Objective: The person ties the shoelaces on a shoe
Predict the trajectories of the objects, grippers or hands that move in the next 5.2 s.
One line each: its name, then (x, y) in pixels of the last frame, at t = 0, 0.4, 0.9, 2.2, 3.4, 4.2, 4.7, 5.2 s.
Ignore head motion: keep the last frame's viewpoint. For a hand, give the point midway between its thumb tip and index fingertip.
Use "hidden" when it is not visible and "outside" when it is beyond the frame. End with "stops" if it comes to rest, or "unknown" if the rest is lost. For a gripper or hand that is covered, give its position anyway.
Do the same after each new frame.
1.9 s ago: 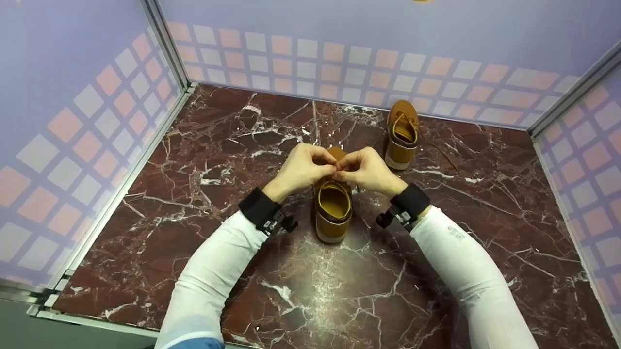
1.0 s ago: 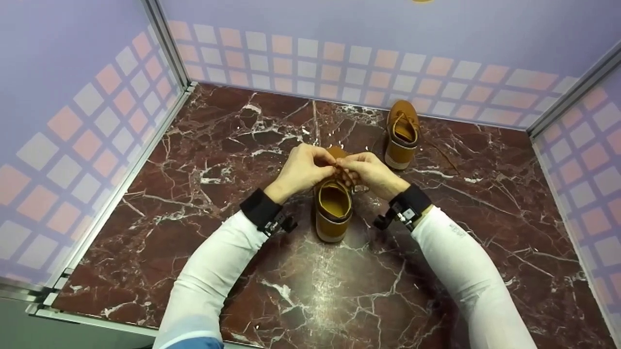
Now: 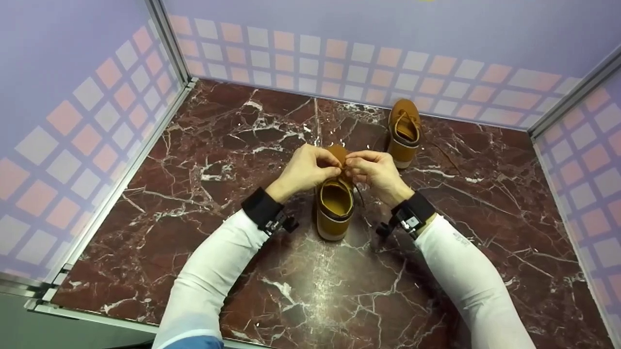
tan lace-up shoe: (335, 194) (334, 193) (333, 192) (335, 189) (335, 141) (331, 122) stops
left hand: (336, 164) (329, 165) (315, 170) (318, 177) (315, 124) (314, 109) (344, 94) (380, 110)
right hand: (343, 157) (353, 165) (362, 174) (363, 184) (337, 131) (332, 111) (359, 105) (407, 104)

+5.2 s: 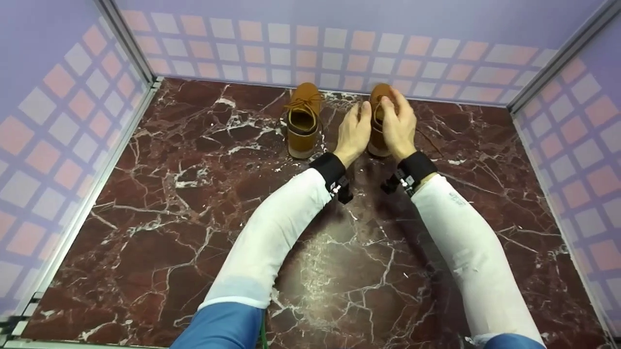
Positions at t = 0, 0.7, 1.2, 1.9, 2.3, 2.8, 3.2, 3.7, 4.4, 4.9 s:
tan lace-up shoe: (379, 119) (383, 119) (381, 121) (372, 144) (362, 164) (355, 181) stops
left hand: (358, 99) (369, 102) (370, 102) (369, 129) (359, 147) (344, 164) (338, 165) (336, 162) (335, 163) (335, 138)
right hand: (384, 90) (398, 106) (392, 109) (387, 135) (379, 154) (378, 166) (376, 168) (363, 169) (369, 169) (379, 148)

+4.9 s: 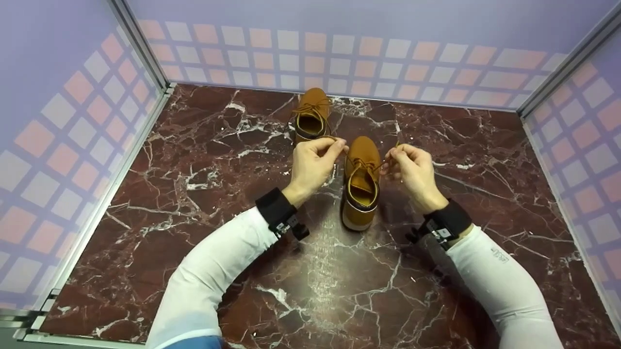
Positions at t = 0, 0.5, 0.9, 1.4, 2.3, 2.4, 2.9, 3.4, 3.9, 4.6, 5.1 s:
tan lace-up shoe: (361, 183) (355, 197) stops
left hand: (342, 142) (352, 144) (365, 144) (367, 153) (365, 143) stops
right hand: (386, 152) (386, 147) (380, 136) (371, 125) (373, 155) (374, 159) (379, 152) (375, 153) (366, 165) stops

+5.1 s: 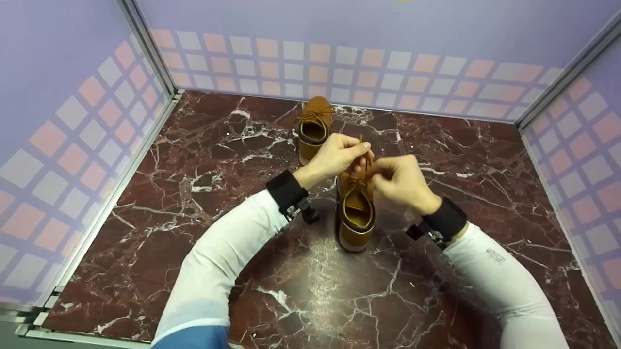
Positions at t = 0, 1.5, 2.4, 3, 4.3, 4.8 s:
left hand: (367, 148) (361, 140) (305, 143) (307, 151) (337, 191) (338, 190)
right hand: (367, 170) (393, 126) (412, 152) (402, 162) (376, 197) (374, 199)

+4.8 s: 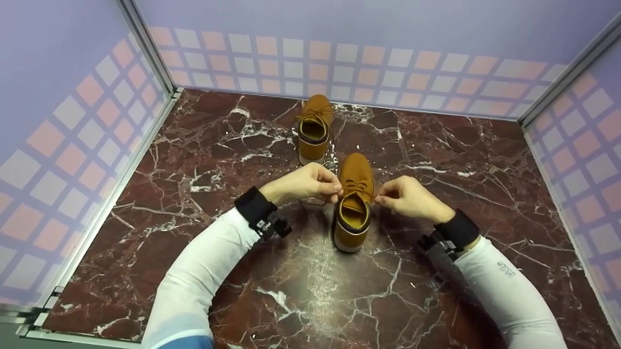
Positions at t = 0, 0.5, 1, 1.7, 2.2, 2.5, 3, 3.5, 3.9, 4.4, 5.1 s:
left hand: (338, 189) (343, 184) (348, 177) (355, 170) (356, 170) (357, 170) (360, 173) (361, 172) (357, 173) stops
right hand: (374, 199) (375, 199) (374, 198) (377, 199) (380, 174) (377, 161) (361, 147) (335, 141) (320, 155) (342, 155) (355, 168)

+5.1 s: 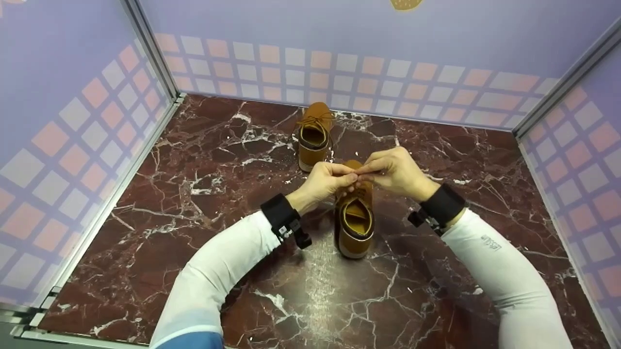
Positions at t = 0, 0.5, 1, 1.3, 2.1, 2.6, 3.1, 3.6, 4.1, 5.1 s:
left hand: (356, 174) (339, 172) (329, 178) (331, 170) (339, 157) (360, 171) (378, 191) (372, 201) (362, 193) (355, 180)
right hand: (354, 173) (356, 173) (355, 176) (355, 176) (354, 175) (359, 174) (360, 174) (360, 174) (360, 176) (362, 196)

